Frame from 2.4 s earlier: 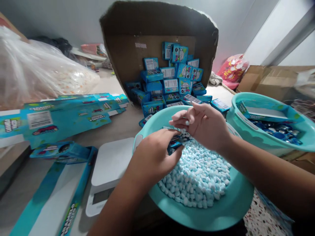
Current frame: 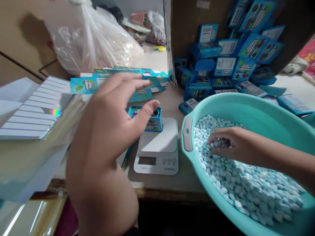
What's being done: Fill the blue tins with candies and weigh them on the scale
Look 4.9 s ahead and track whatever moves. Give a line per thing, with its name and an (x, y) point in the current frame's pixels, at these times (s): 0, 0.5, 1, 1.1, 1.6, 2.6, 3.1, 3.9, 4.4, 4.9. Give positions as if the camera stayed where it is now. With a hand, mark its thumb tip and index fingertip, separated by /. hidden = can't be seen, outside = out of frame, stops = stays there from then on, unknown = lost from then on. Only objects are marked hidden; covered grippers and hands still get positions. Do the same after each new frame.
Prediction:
blue candy tin: (148, 119) (148, 119) (148, 119) (148, 119) (149, 115) (228, 93) (158, 118) (155, 123) (155, 123) (165, 125)
right hand: (210, 150)/(208, 147) (210, 135)/(209, 135) (215, 131)/(213, 132) (216, 130)/(214, 131) (222, 113)/(208, 121) (246, 97)/(227, 116) (239, 102)/(209, 120) (213, 150)/(211, 155) (211, 147)/(210, 152) (218, 116)/(202, 129)

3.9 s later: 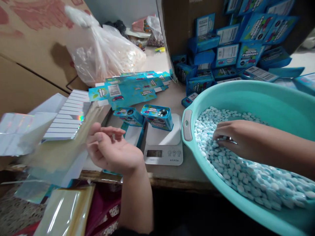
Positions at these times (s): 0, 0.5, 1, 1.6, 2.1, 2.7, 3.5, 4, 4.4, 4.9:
blue candy tin: (157, 117) (157, 117) (163, 117) (173, 102) (189, 98) (188, 103) (157, 121) stops
left hand: (106, 134)/(105, 128) (106, 133)/(104, 124) (176, 122)/(152, 94) (175, 113)/(166, 77) (188, 111)/(212, 90) (183, 112)/(209, 90) (172, 131)/(152, 102) (112, 103)/(121, 110) unknown
right hand: (217, 140)/(216, 146) (213, 137)/(213, 142) (215, 105)/(201, 119) (228, 90)/(205, 114) (224, 93)/(202, 115) (217, 100)/(203, 115) (206, 148)/(201, 138) (211, 142)/(210, 144) (209, 146)/(213, 145) (219, 152)/(222, 149)

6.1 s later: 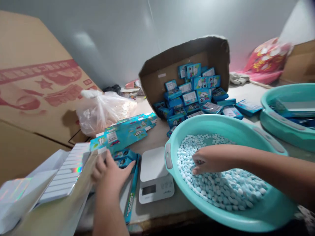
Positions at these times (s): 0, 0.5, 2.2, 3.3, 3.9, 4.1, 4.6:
blue candy tin: hidden hidden (185, 124) (206, 144) (203, 143) stops
handful of blue and white candies: hidden hidden (198, 152) (220, 118) (216, 121) stops
left hand: (131, 157)/(105, 150) (180, 120)/(177, 114) (189, 130)/(179, 122) (204, 155)/(202, 138) (202, 153)/(201, 139) (202, 153)/(201, 139) (203, 151)/(200, 137)
right hand: (194, 172)/(203, 171) (189, 183)/(178, 163) (192, 135)/(182, 143) (216, 101)/(212, 109) (212, 104)/(212, 112) (212, 104)/(213, 113) (217, 101)/(216, 111)

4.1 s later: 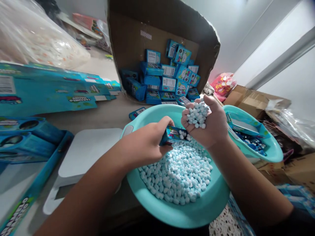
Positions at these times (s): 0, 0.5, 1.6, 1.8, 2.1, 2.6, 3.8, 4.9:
blue candy tin: (174, 136) (174, 134) (174, 133) (173, 128) (172, 128) (172, 124) (157, 112) (161, 113)
handful of blue and white candies: (198, 114) (198, 114) (195, 116) (194, 114) (191, 118) hidden hidden hidden
left hand: (169, 146)/(173, 131) (172, 144)/(173, 128) (172, 141)/(183, 126) (171, 135)/(178, 123) (170, 134)/(176, 124) (169, 131)/(172, 121) (156, 119)/(154, 107) (157, 123)/(160, 112)
right hand: (202, 94)/(198, 105) (209, 92)/(203, 103) (201, 95)/(194, 97) (204, 95)/(194, 99) (216, 87)/(188, 103) (210, 92)/(183, 93) (158, 162)/(157, 140) (153, 134)/(146, 141)

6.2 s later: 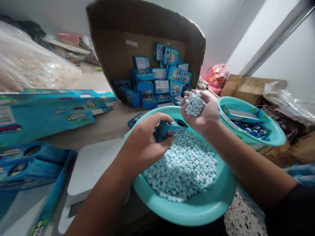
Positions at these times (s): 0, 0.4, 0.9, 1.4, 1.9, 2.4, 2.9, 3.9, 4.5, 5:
blue candy tin: (170, 130) (169, 131) (169, 131) (168, 130) (167, 129) (164, 121) (158, 118) (159, 118) (152, 111) (80, 151)
handful of blue and white candies: (194, 104) (192, 106) (192, 106) (191, 109) (189, 113) (188, 108) hidden hidden hidden hidden
left hand: (169, 136)/(172, 123) (169, 138)/(172, 128) (169, 137)/(172, 128) (169, 137)/(171, 126) (168, 136)/(171, 126) (160, 128)/(165, 120) (158, 126)/(160, 117) (159, 125)/(159, 116) (153, 120)/(145, 108) (78, 150)/(39, 124)
right hand: (197, 93)/(194, 91) (195, 92)/(192, 92) (197, 90)/(196, 94) (198, 87)/(197, 96) (198, 86)/(195, 96) (201, 81)/(189, 95) (172, 107)/(163, 118) (175, 102)/(172, 119) (184, 96)/(169, 98) (148, 126)/(147, 130)

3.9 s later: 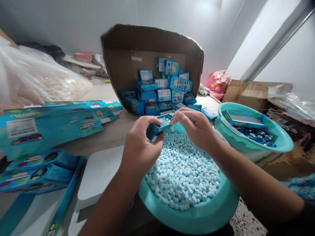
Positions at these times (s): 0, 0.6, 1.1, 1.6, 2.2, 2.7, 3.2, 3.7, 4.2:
blue candy tin: (161, 126) (154, 120) (92, 158) (91, 165) stops
blue candy tin: (140, 128) (140, 128) (140, 128) (136, 132) (120, 109) (169, 121) (157, 121) (148, 120) (150, 120)
left hand: (161, 133)/(161, 124) (156, 128)/(148, 118) (90, 156)/(60, 133) (48, 173)/(29, 160) (83, 203)/(69, 216) (176, 134)/(168, 120) (164, 123)/(157, 118) (159, 120)/(149, 116) (162, 122)/(152, 118)
right hand: (175, 112)/(173, 127) (183, 106)/(169, 108) (152, 134)/(150, 137) (136, 135)/(139, 125) (125, 119)/(125, 88) unknown

